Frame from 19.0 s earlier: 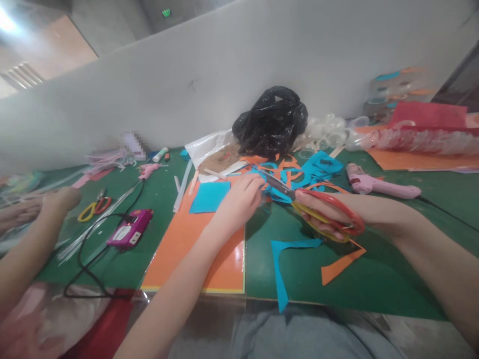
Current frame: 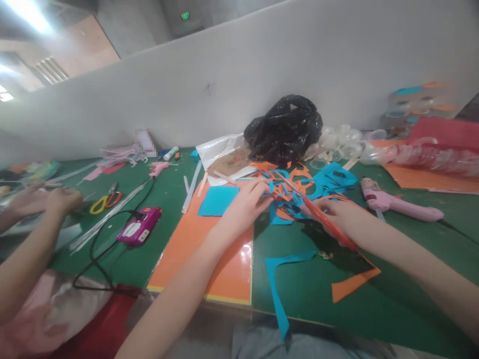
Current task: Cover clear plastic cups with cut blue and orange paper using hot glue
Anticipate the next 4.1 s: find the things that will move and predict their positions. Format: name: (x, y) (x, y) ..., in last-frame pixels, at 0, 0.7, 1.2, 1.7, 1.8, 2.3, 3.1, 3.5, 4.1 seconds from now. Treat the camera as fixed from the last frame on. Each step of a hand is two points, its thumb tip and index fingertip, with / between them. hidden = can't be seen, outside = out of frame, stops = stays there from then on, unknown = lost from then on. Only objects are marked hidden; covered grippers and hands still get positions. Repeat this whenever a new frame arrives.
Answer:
red and yellow handled scissors: (314, 211) (311, 209) (310, 207) (340, 206) stops
blue paper circle: (265, 184) (254, 177) (253, 175) (261, 175) (262, 175) (290, 187) (301, 178) (301, 185) (301, 184)
clear plastic cup: hidden (266, 197) (265, 194) (269, 194) (271, 195) (295, 206) (305, 198) (302, 203) (303, 201)
left hand: (272, 199)/(269, 199) (262, 183)/(256, 179) (259, 184)/(254, 177) (266, 188)/(261, 175) (268, 188)/(263, 176) (296, 205)/(287, 187) (292, 204)/(288, 181) (291, 207)/(297, 184) (291, 209)/(301, 191)
right hand: (301, 205)/(318, 218) (309, 208)/(327, 218) (311, 211)/(326, 212) (312, 207)/(318, 207) (308, 204)/(310, 199) (286, 211)/(285, 204) (294, 202)/(294, 198) (290, 206)/(286, 193) (294, 204)/(292, 203)

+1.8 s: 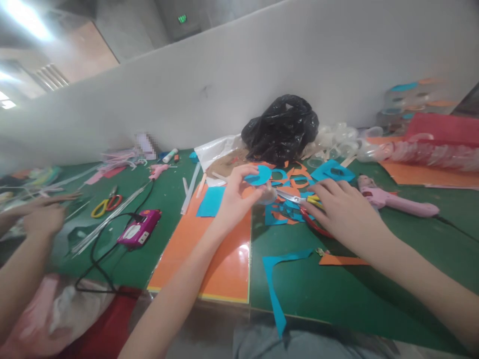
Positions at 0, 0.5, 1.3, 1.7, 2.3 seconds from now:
blue paper circle: (258, 176) (285, 187) (296, 177) (296, 184) (296, 183)
clear plastic cup: (267, 194) (290, 205) (301, 197) (298, 202) (298, 201)
left hand: (264, 188)/(259, 177) (291, 204)/(282, 186) (288, 204)/(283, 180) (287, 206)/(291, 183) (287, 208)/(296, 190)
right hand: (304, 202)/(307, 198) (282, 211)/(281, 204) (289, 201)/(290, 198) (286, 206)/(283, 193) (290, 203)/(288, 202)

